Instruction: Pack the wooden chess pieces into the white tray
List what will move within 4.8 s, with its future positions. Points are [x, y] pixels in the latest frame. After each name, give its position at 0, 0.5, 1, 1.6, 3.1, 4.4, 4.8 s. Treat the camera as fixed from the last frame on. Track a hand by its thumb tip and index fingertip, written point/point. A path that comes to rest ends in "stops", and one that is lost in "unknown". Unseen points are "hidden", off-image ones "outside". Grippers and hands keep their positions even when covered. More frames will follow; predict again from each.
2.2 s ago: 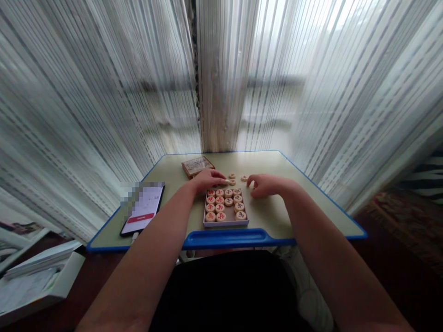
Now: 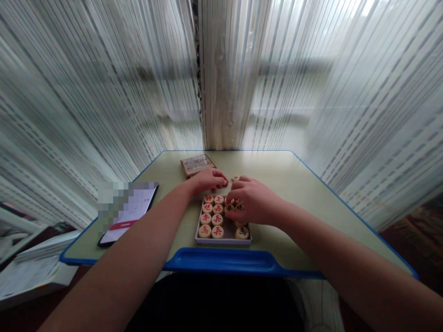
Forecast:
round wooden chess piece: [235, 187] [235, 187] [238, 190] [236, 179] [233, 184] [229, 220] [228, 222]
right hand: [227, 214]/[227, 206] [242, 185]/[235, 179] [239, 191]/[239, 188] [235, 182]/[236, 177] [235, 188]/[232, 183] [231, 225]/[232, 216] [229, 225]/[233, 220]

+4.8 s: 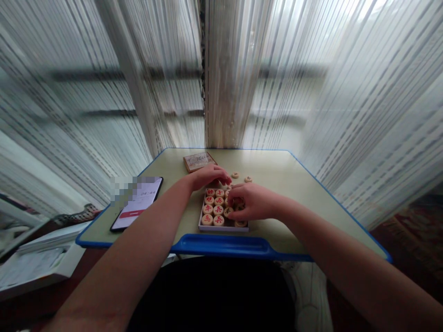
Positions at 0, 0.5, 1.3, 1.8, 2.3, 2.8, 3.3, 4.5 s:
right hand: [230, 215]/[233, 210] [231, 215]/[233, 218] [235, 222]/[230, 224] [242, 216]/[235, 222] [245, 209]/[239, 214] [243, 209]/[238, 218] [235, 219]/[230, 225] [229, 221]/[234, 225]

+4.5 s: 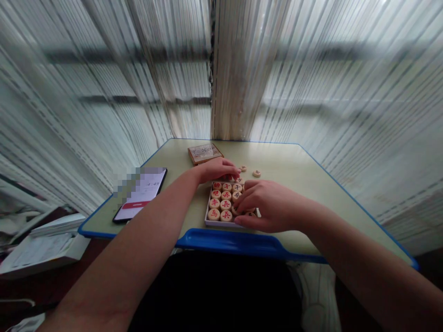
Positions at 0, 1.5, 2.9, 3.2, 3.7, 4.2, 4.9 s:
white tray: [231, 204] [231, 204] [233, 195] stops
round wooden chess piece: [235, 210] [237, 209] [238, 199] [238, 199] [238, 199] [238, 199] hidden
round wooden chess piece: [256, 173] [256, 173] [256, 173] [258, 172] [246, 172] [244, 171] [237, 192]
left hand: [241, 173]/[239, 178] [244, 170]/[239, 179] [237, 164]/[232, 173] [236, 165]/[232, 175] [241, 172]/[238, 173] [245, 169]/[240, 173] [239, 156]/[238, 163]
right hand: [238, 218]/[243, 222] [244, 207]/[245, 215] [253, 175]/[245, 165] [257, 175]/[252, 172] [245, 177]/[249, 171] [246, 176]/[246, 171] [238, 198]/[235, 192]

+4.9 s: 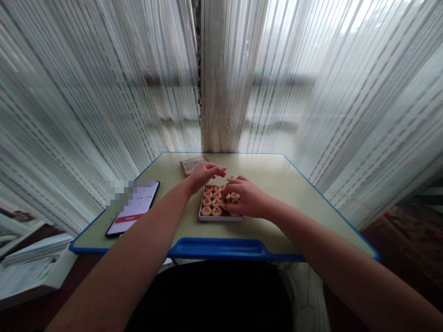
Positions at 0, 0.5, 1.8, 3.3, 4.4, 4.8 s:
round wooden chess piece: [230, 179] [230, 179] [230, 179] [239, 182] [242, 178] [239, 177]
left hand: [225, 167]/[226, 174] [227, 169]/[226, 175] [224, 174]/[223, 178] [221, 171]/[221, 181] [218, 174]/[221, 179] [224, 172]/[225, 181]
right hand: [225, 206]/[223, 200] [227, 205]/[224, 200] [234, 182]/[230, 182] [240, 184]/[238, 180] [242, 181]/[240, 179] [238, 181]/[236, 176]

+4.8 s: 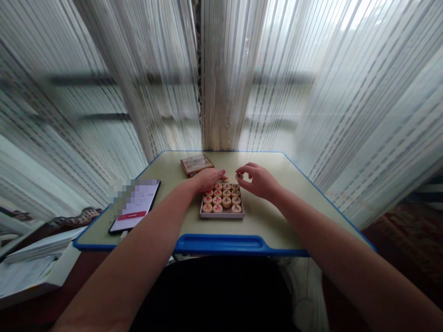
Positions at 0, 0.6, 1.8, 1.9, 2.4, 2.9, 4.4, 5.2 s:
round wooden chess piece: [239, 175] [227, 206] [227, 208] [228, 209] [227, 209] [227, 210] [227, 210] hidden
round wooden chess piece: [226, 179] [226, 179] [226, 179] [226, 179] [226, 179] [226, 179] [242, 181] [225, 216]
left hand: [225, 170]/[226, 179] [226, 175]/[222, 180] [225, 178]/[222, 179] [225, 178]/[222, 180] [225, 178]/[222, 180] [219, 180]/[227, 181] [220, 175]/[224, 181] [211, 169]/[215, 175]
right hand: [239, 178]/[237, 174] [229, 213]/[226, 204] [233, 213]/[225, 211] [233, 214]/[225, 212] [234, 214]/[225, 213] [241, 177]/[231, 175] [243, 177]/[242, 175] [225, 207]/[227, 203]

